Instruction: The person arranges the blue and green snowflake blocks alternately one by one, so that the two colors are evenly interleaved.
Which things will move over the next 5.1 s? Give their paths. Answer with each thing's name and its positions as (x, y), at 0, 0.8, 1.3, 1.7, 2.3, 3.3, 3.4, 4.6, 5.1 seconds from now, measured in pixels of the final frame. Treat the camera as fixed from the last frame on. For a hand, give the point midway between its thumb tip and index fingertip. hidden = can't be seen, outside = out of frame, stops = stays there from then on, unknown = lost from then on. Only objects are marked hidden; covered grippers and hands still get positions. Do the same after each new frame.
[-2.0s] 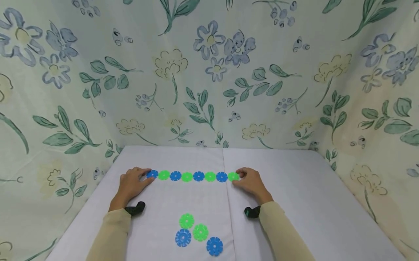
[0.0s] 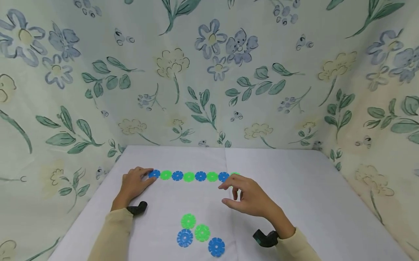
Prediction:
right hand: (224, 198) (224, 224) (223, 236) (222, 239) (221, 245) stops

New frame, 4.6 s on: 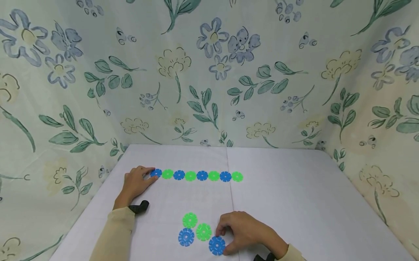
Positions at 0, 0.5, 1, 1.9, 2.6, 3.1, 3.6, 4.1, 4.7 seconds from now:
blue snowflake block: (217, 246) (218, 246) (219, 246) (221, 239) (225, 224) (236, 202) (247, 182) (253, 173) (255, 168)
right hand: (222, 247) (223, 247) (224, 246) (227, 240) (232, 225) (243, 205) (254, 185) (260, 177) (261, 172)

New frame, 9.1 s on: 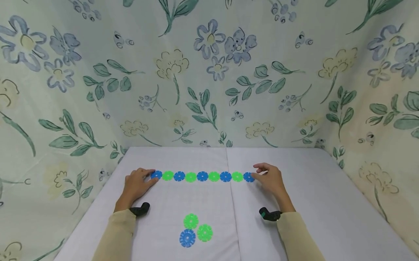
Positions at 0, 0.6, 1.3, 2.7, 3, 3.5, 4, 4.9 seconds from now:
right hand: (257, 171) (254, 161) (241, 170) (208, 211) (206, 216) (207, 224) (208, 229) (207, 235)

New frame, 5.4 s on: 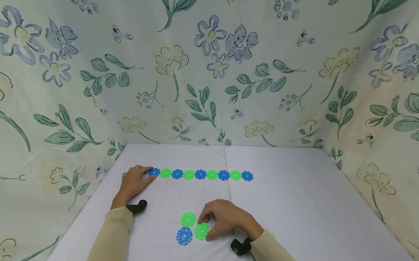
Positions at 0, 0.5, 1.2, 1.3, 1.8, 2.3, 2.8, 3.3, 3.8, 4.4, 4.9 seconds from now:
green snowflake block: (202, 231) (202, 231) (203, 233) (203, 233) (203, 233) (203, 231) (205, 223) (212, 208) (220, 195) (240, 174) (255, 163)
right hand: (205, 233) (206, 234) (206, 234) (206, 235) (206, 235) (206, 232) (208, 225) (217, 210) (225, 198) (244, 177) (260, 165)

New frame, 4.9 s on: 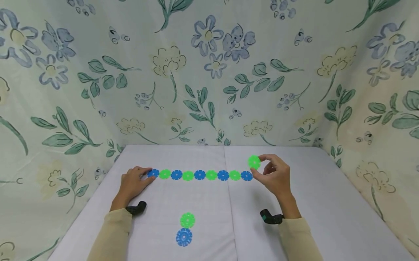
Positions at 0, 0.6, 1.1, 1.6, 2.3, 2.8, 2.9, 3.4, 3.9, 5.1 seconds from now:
green snowflake block: (254, 162) (263, 161) (263, 166) (260, 171) (259, 174) stops
right hand: (259, 165) (268, 163) (268, 169) (267, 174) (265, 177) (264, 177) (264, 178) (264, 178) (264, 178) (261, 165)

